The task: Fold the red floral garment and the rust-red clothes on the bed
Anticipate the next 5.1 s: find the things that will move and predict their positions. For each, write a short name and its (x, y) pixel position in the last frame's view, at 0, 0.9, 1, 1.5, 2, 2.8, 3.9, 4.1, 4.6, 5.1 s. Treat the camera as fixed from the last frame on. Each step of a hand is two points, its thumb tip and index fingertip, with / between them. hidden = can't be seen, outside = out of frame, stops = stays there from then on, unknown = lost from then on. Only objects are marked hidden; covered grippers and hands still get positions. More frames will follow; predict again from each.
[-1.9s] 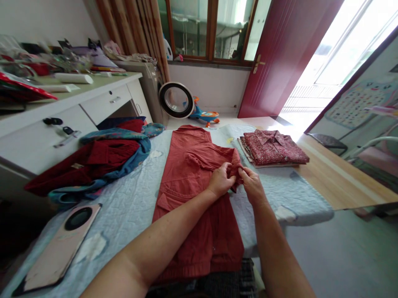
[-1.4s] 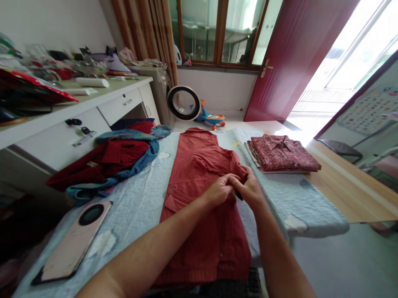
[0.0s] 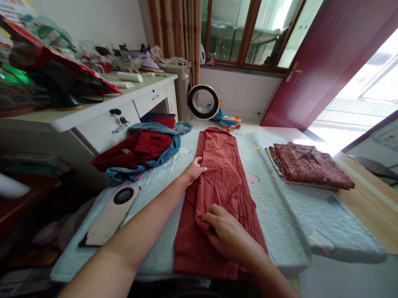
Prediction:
left hand: (209, 169)/(206, 159) (198, 187)/(206, 177) (206, 194)/(214, 185) (220, 177)/(222, 168) (222, 180)/(220, 168) (222, 195)/(222, 183) (217, 174)/(218, 167) (217, 170)/(215, 163) stops
right hand: (210, 227)/(204, 230) (205, 251)/(193, 242) (220, 224)/(215, 221) (232, 189)/(234, 195) (233, 195)/(238, 201) (228, 206)/(236, 216) (239, 189)/(233, 180) (237, 189)/(232, 179) (236, 180)/(234, 173) (236, 177)/(231, 172)

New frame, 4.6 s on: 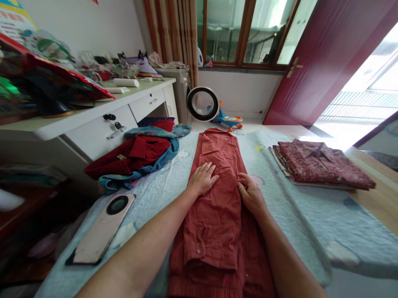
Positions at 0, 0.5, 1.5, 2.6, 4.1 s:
right hand: (238, 184)/(236, 176) (239, 180)/(233, 175) (237, 178)/(236, 174) (240, 179)/(237, 171) (242, 174)/(238, 175)

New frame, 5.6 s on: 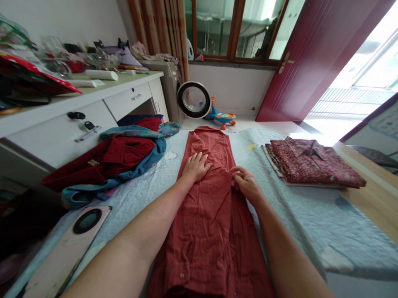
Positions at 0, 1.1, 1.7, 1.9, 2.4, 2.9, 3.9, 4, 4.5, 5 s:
rust-red shirt: (210, 199) (209, 200) (206, 194) (206, 194) (206, 194) (207, 189) (209, 193) stops
left hand: (212, 164)/(206, 155) (211, 163)/(205, 155) (207, 162)/(204, 155) (211, 157)/(210, 150) (208, 147)/(204, 141) (201, 138)/(202, 138) (212, 149)/(205, 144) (213, 150)/(205, 142) (211, 142)/(203, 137) (217, 149)/(211, 140)
right hand: (234, 179)/(230, 173) (228, 169)/(223, 166) (205, 177)/(210, 164) (205, 178)/(210, 165) unknown

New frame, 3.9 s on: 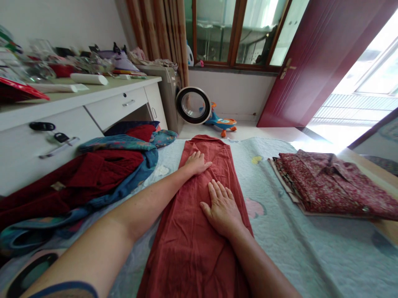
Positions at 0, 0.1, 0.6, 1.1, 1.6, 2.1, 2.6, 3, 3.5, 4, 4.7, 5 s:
left hand: (211, 163)/(204, 156) (212, 164)/(203, 154) (210, 154)/(201, 147) (216, 163)/(210, 151) (201, 156)/(201, 152) (210, 170)/(203, 158) (197, 220)/(192, 197) (185, 281)/(186, 239) (183, 296)/(182, 245) outside/(185, 277) outside outside

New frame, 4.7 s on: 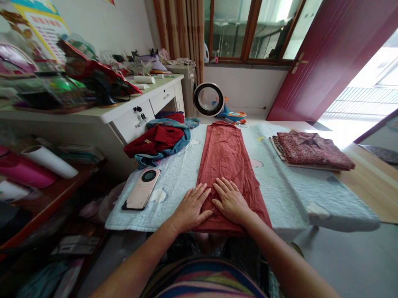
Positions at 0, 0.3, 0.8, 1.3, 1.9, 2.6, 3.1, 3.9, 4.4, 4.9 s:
pale pink smartphone: (142, 189) (142, 189) (142, 189) (144, 186) (143, 180) (135, 184) stops
left hand: (212, 212)/(212, 190) (205, 205)/(207, 190) (157, 186)/(153, 176) (155, 188)/(145, 180) (147, 182)/(146, 181) (137, 180)/(140, 175) (136, 179)/(139, 176) stops
right hand: (212, 200)/(212, 184) (213, 200)/(213, 184) (210, 199)/(207, 186) (205, 199)/(203, 188) (152, 228)/(154, 219) (139, 230)/(135, 228) (129, 233)/(126, 227) (131, 235)/(126, 228) (131, 236)/(125, 229) (125, 234)/(121, 230)

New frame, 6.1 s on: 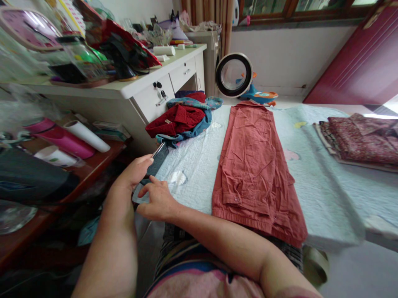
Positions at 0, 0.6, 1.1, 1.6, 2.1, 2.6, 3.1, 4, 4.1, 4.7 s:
pale pink smartphone: (155, 164) (155, 164) (155, 165) (156, 164) (156, 165) (160, 159) (169, 163) (167, 170) stops
left hand: (156, 160)/(161, 160) (156, 160)/(161, 160) (156, 161)/(162, 159) (156, 161)/(162, 159) (157, 160)/(161, 160) (160, 161)/(163, 158) (171, 168)/(170, 165) (228, 189)/(235, 180) (233, 195)/(239, 184) (241, 198)/(252, 189)
right hand: (137, 209)/(136, 198) (136, 207)/(139, 198) (139, 208)/(141, 201) (138, 208)/(140, 199) (145, 208)/(144, 201) (165, 226)/(154, 220) (239, 219)/(227, 211) (258, 195)/(251, 184) (255, 196)/(250, 185) (255, 197)/(251, 185)

